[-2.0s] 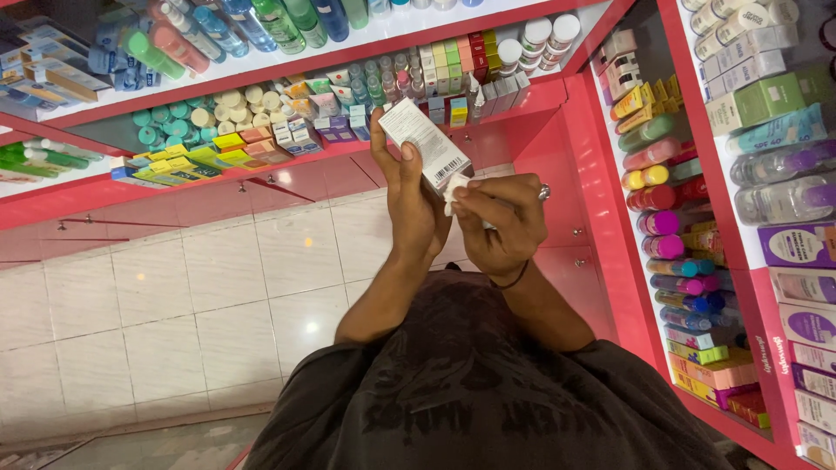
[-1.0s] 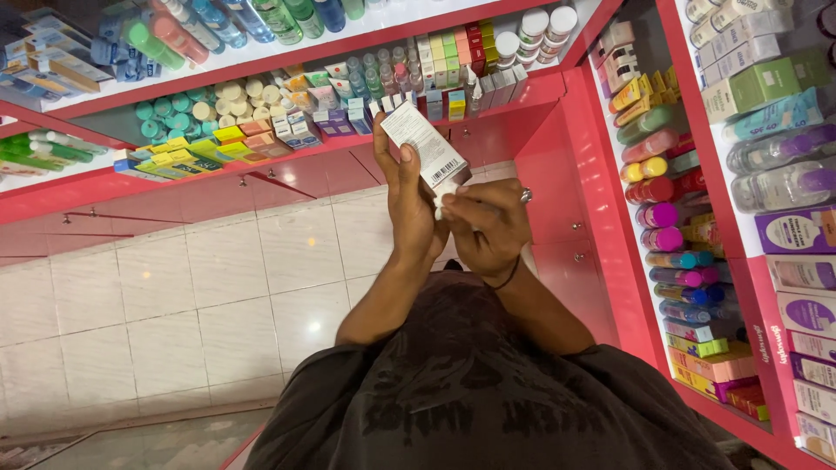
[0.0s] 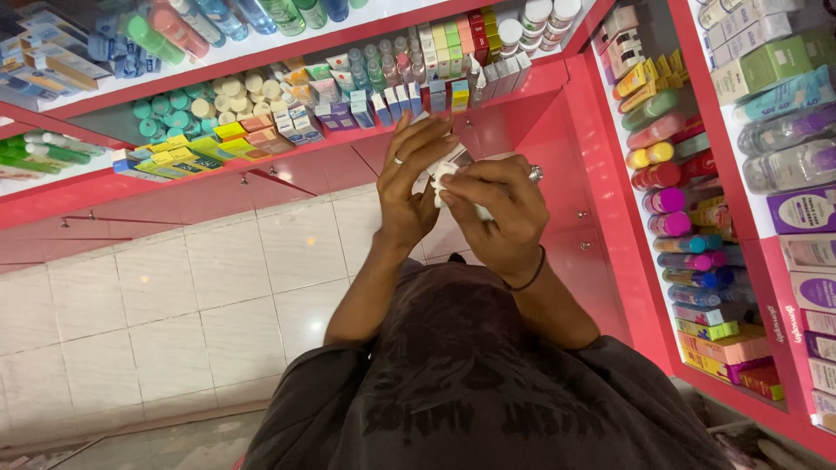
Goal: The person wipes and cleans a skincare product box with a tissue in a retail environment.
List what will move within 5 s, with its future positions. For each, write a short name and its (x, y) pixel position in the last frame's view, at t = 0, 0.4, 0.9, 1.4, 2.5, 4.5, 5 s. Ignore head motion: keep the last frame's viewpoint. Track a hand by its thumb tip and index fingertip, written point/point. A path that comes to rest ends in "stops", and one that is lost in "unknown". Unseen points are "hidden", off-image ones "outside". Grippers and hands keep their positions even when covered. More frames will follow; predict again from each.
white skincare box with barcode: (447, 159) (418, 156) (392, 162) (369, 171) (390, 177) hidden outside
white tissue: (445, 181) (414, 175) (401, 167) (368, 188) (383, 188) hidden outside
left hand: (453, 154)/(461, 138) (427, 166)/(431, 137) (399, 156)/(403, 142) (378, 169)/(382, 148) (394, 174)/(400, 155) unknown
right hand: (442, 185)/(442, 177) (414, 178)/(412, 175) (403, 173)/(401, 163) (368, 190)/(365, 185) (382, 187)/(380, 182) unknown

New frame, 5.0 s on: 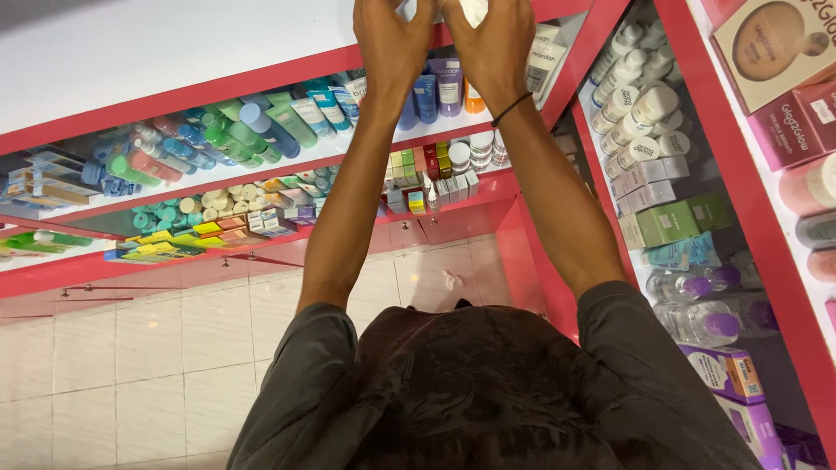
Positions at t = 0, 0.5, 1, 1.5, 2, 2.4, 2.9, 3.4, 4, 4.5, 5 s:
white tissue: (473, 10) (456, 32) (452, 29) (449, 26) (457, 34) (464, 133) (436, 247) (388, 319) (341, 376) (301, 402) (290, 430)
left hand: outside outside outside outside outside (446, 131)/(437, 93) (419, 240)/(406, 203) (375, 319)/(361, 279) (318, 398)/(303, 331) (295, 402)/(297, 389) (273, 439)/(270, 397)
right hand: outside (439, 32)/(440, 1) (436, 30)/outside (437, 29)/outside (430, 39)/(445, 6) (438, 144)/(451, 82) (442, 240)/(441, 214) (396, 309)/(398, 291) (348, 369)/(360, 350) (306, 415)/(313, 388) (293, 422)/(291, 420)

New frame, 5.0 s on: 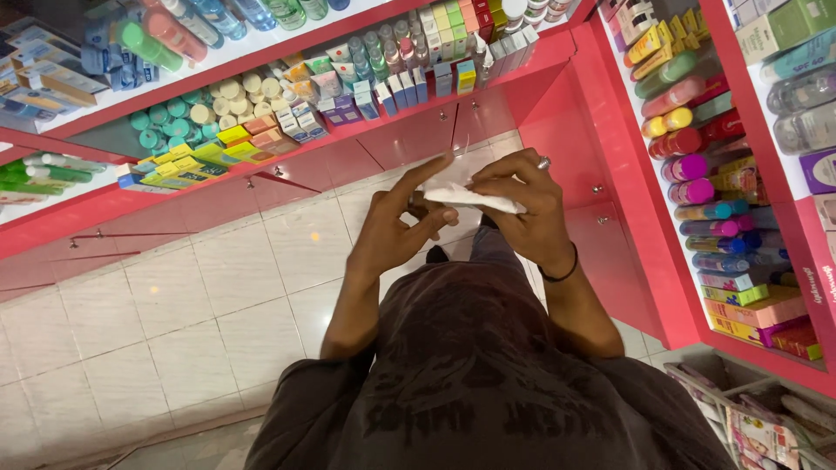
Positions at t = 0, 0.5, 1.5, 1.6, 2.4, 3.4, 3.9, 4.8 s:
white tissue: (470, 198) (450, 196) (473, 217) (471, 210) (491, 183) (548, 146) (538, 138) (600, 111)
left hand: (454, 210)/(447, 162) (436, 218)/(439, 213) (448, 234)/(459, 237) (446, 228)/(457, 231) (475, 202)/(483, 204) (543, 172)/(539, 146) (537, 161)/(541, 148) (578, 119)/(558, 136)
right hand: (467, 196)/(467, 190) (464, 224)/(481, 182) (504, 147)/(507, 151) (538, 128)/(537, 131) (506, 178)/(505, 179) (547, 164)/(545, 145) (563, 182)/(583, 122) (628, 111)/(624, 143)

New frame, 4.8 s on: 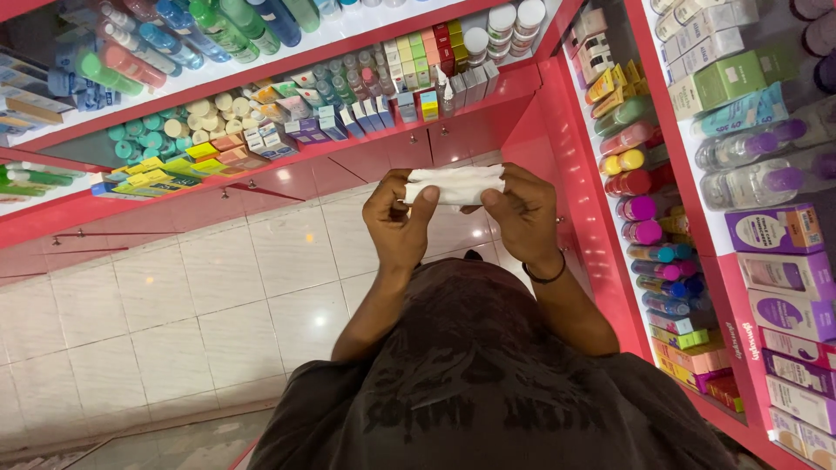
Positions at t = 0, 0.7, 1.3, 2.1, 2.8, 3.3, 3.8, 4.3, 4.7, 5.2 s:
white tissue: (455, 184) (483, 199) (509, 215) (547, 120) (555, 82) (526, 40) (498, 46) (498, 28) (459, 54) (462, 57)
left hand: (435, 191)/(422, 203) (468, 184)/(467, 176) (506, 192)/(508, 201) (513, 111)/(514, 105) (530, 96)/(532, 98) (508, 72)/(498, 68) (488, 69)/(469, 66) (481, 68)/(456, 61) (478, 102)/(451, 97) (477, 131)/(453, 125)
right hand: (471, 191)/(479, 217) (497, 187)/(497, 180) (510, 202)/(506, 202) (537, 117)/(543, 96) (560, 60)/(545, 63) (524, 22)/(517, 27) (493, 27)/(490, 35) (488, 25)/(488, 20) (454, 58)/(457, 50) (461, 60)/(462, 50)

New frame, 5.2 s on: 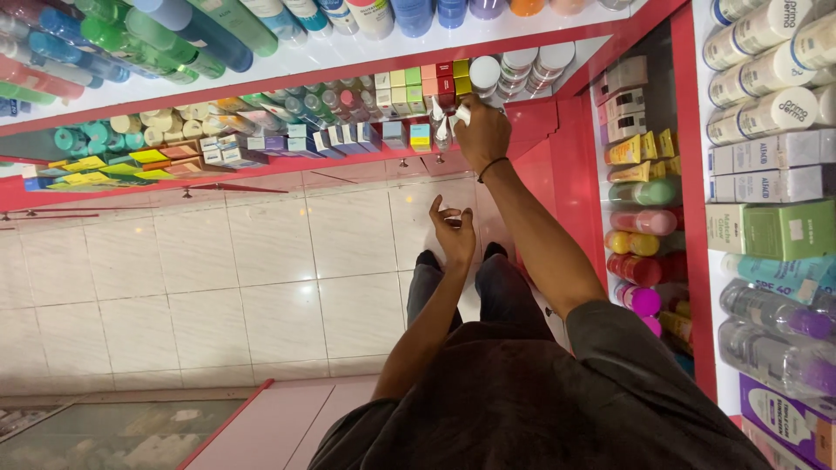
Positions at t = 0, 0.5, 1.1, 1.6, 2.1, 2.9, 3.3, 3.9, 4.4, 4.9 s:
white tissue: (461, 116) (481, 149) (503, 246) (459, 358) (370, 405) (329, 428) (351, 457) outside outside outside
pale blue-grey skincare box: (458, 141) (463, 155) (432, 228) (405, 261) (413, 290) (396, 307) (404, 333) (437, 373) (443, 434) (448, 439)
left hand: (467, 210)/(439, 196) (465, 217)/(424, 189) (449, 276)/(438, 239) (342, 321)/(413, 277) (345, 360)/(384, 292) (322, 361)/(345, 293) (334, 395)/(375, 349) (401, 449)/(434, 406) outside outside
right hand: (460, 121)/(463, 108) (472, 154)/(477, 136) (472, 261)/(490, 230) (456, 350)/(466, 326) (365, 417)/(357, 413) (326, 455)/(308, 438) outside/(334, 464) outside outside outside

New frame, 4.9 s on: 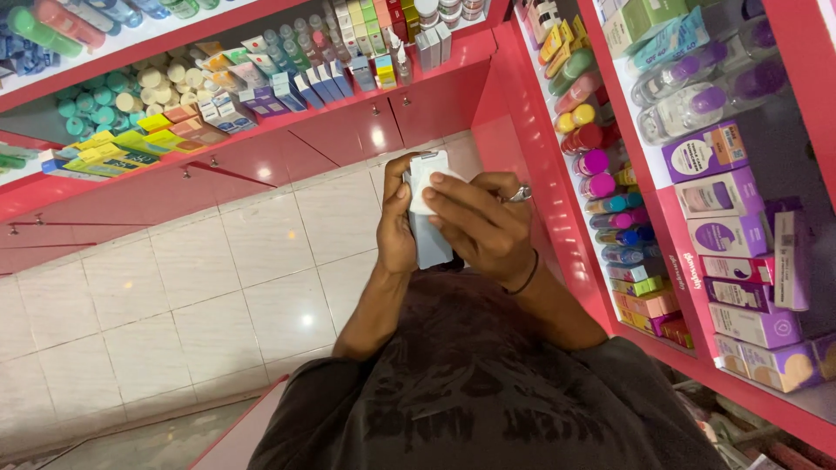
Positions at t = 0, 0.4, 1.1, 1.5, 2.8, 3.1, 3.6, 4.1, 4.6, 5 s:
white tissue: (432, 188) (440, 194) (421, 191) (382, 187) (210, 184) (201, 173) (194, 163) (171, 164) (184, 196) (189, 207)
pale blue-grey skincare box: (431, 211) (440, 220) (419, 220) (393, 215) (207, 152) (227, 167) (229, 185) (225, 188) (207, 163) (214, 162)
left hand: (403, 192)/(419, 159) (416, 201)/(438, 163) (391, 205)/(405, 165) (368, 197)/(384, 161) (166, 139)/(165, 93) (183, 148)/(191, 105) (197, 164)/(218, 127) (194, 166)/(216, 130) (169, 147)/(181, 110) (176, 142)/(188, 110)
right hand: (431, 211)/(422, 195) (437, 216)/(423, 207) (427, 208)/(413, 199) (386, 206)/(372, 198) (216, 200)/(202, 192) (208, 189)/(197, 178) (201, 175)/(189, 165) (178, 184)/(169, 172) (190, 212)/(176, 205) (196, 217)/(183, 211)

